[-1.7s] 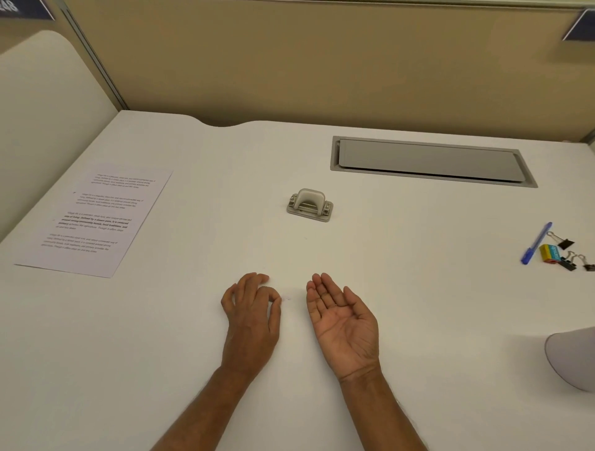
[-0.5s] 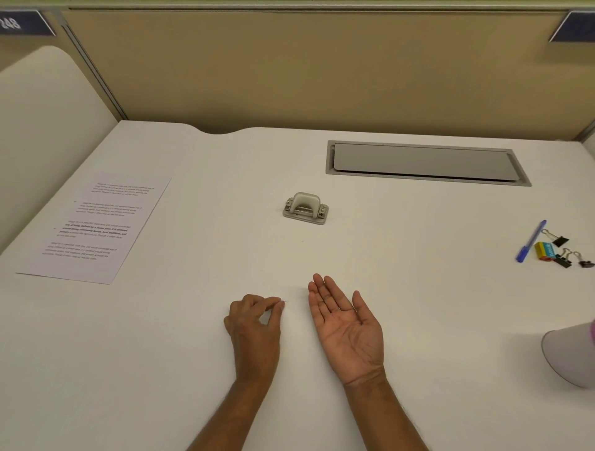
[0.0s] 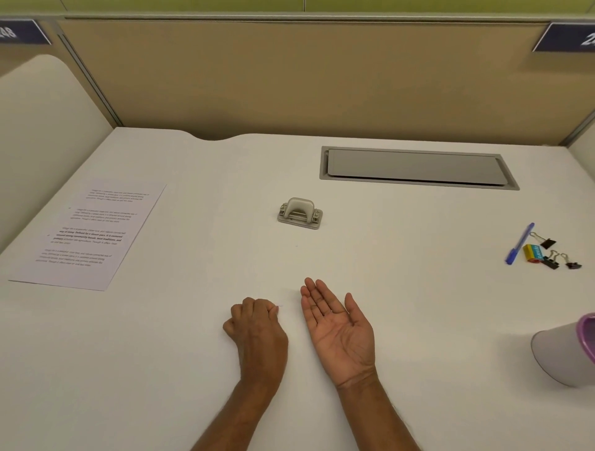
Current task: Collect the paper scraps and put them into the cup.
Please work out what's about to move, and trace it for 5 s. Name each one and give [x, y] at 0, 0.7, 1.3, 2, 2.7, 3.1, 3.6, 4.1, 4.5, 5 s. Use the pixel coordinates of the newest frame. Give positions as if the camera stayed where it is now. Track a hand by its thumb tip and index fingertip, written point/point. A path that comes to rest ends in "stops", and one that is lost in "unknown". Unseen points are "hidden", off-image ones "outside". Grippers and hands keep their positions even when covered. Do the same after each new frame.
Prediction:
small white paper scraps: [301, 317] [331, 332] stops
left hand: [267, 313]/[274, 316] [319, 325]/[321, 313] [282, 310]/[278, 301] [279, 317]/[288, 319] [328, 331]/[329, 325] [281, 310]/[272, 304] [285, 309]/[285, 310] [279, 310]/[284, 316] [339, 338]/[342, 334] [290, 317]/[293, 309]

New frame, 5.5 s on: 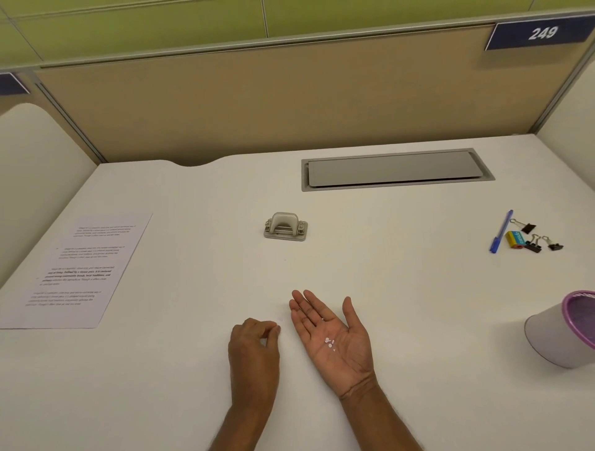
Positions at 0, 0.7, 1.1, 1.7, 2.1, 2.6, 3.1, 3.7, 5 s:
left hand: [275, 329]/[278, 328] [285, 336]/[294, 338] [323, 343]/[333, 342] [275, 333]/[268, 322] [280, 330]/[280, 325] [273, 334]/[281, 335] [303, 336]/[312, 338] [308, 338]/[311, 327] [268, 328]/[281, 331]

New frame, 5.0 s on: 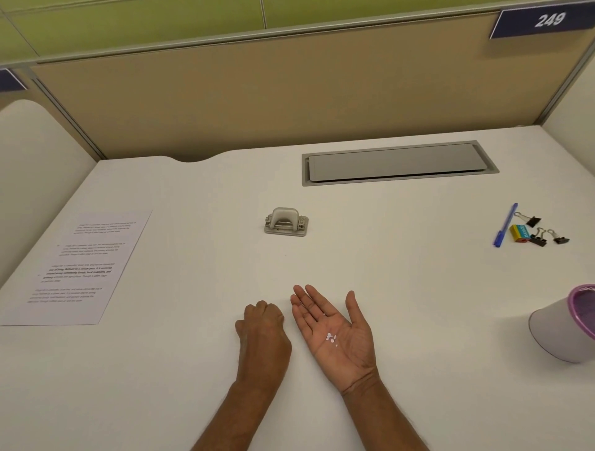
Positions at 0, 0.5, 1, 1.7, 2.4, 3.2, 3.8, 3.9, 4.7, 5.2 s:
left hand: [268, 324]/[281, 327] [289, 321]/[297, 322] [330, 338]/[338, 334] [274, 338]/[269, 327] [283, 322]/[281, 308] [275, 318]/[282, 324] [309, 337]/[316, 337] [328, 340]/[333, 339] [313, 333]/[318, 327] [284, 324]/[279, 316]

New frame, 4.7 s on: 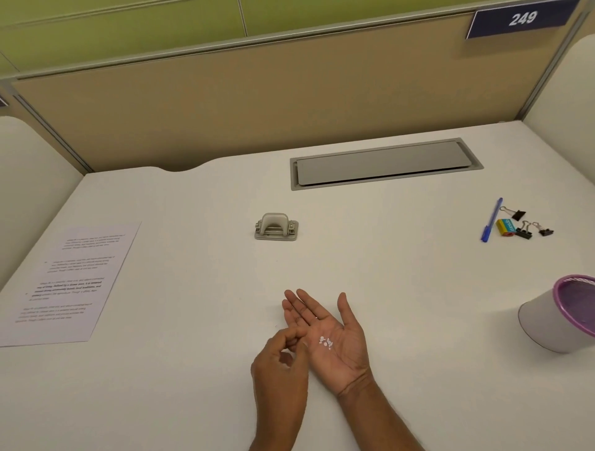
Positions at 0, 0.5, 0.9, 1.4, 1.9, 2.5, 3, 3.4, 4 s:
small white paper scraps: [326, 342] [332, 345] [331, 344] [330, 344] [330, 343] [345, 347] [421, 342] outside outside
left hand: [305, 338]/[310, 332] [277, 331]/[272, 322] [274, 324]/[277, 324] [272, 326]/[279, 336] [283, 343]/[289, 344] [341, 345]/[345, 341] [426, 327]/[442, 318] [503, 279]/[481, 245] [434, 292]/[415, 267]
right hand: [332, 294]/[295, 301] [340, 298]/[304, 301] [339, 297]/[302, 301] [336, 297]/[301, 302] [335, 294]/[300, 300] [351, 296]/[310, 298] [437, 288]/[385, 281] outside/[566, 250] outside

